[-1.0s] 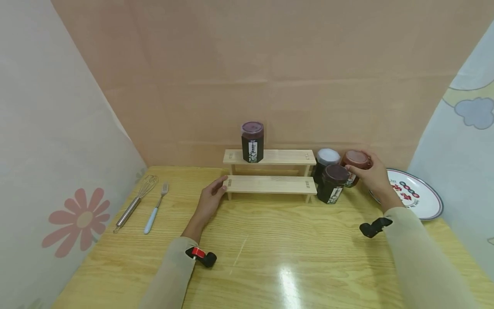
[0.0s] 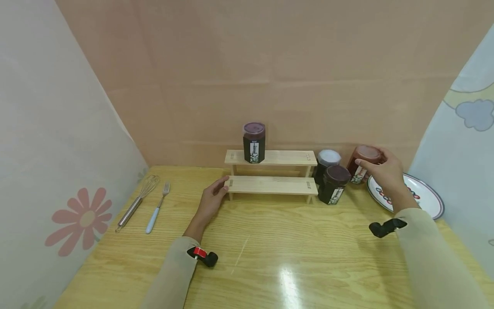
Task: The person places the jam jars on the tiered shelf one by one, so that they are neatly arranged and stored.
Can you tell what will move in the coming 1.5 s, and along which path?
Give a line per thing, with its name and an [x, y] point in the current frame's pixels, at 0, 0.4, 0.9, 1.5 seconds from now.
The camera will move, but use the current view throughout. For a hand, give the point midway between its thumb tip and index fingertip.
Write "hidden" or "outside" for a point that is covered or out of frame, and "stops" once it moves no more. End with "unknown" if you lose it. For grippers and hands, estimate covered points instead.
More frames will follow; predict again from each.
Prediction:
red jam jar: [363, 164] [371, 155] [371, 146] [355, 138]
right hand: [371, 152] [379, 142] [379, 131] [364, 123]

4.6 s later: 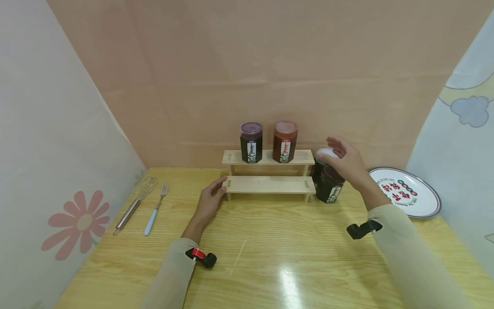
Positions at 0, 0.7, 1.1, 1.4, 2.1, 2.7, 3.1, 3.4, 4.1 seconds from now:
jam jar with dark maroon lid: [330, 185] [331, 184] [331, 184] [332, 184] [333, 180] [327, 174] [315, 171] [300, 173] [279, 174]
right hand: [329, 145] [340, 170] [339, 172] [338, 172] [340, 168] [334, 161] [319, 159] [304, 161] [280, 162]

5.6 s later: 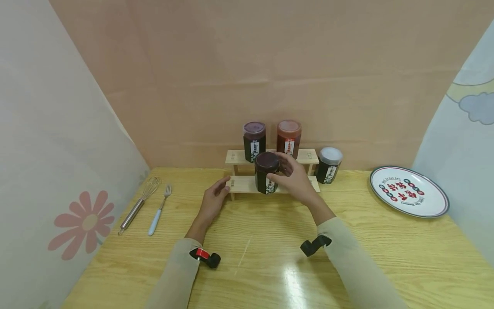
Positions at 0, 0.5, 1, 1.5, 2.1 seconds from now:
jam jar with dark maroon lid: [267, 173] [264, 172] [258, 171] stops
right hand: [275, 163] [272, 165] [265, 164] [263, 164] [288, 152]

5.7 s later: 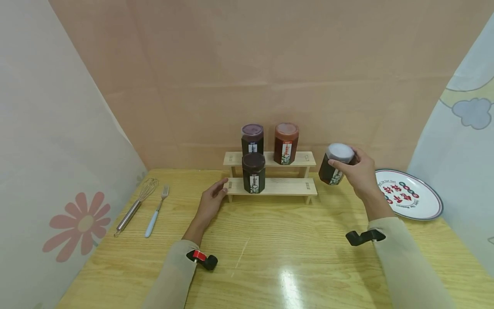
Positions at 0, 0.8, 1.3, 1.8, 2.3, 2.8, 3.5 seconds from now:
dark jam jar with white lid: [336, 164] [320, 171] [305, 174] [298, 174] [298, 175] [295, 174] [287, 173]
right hand: [343, 153] [326, 161] [309, 163] [305, 165] [313, 168] [309, 168] [299, 167]

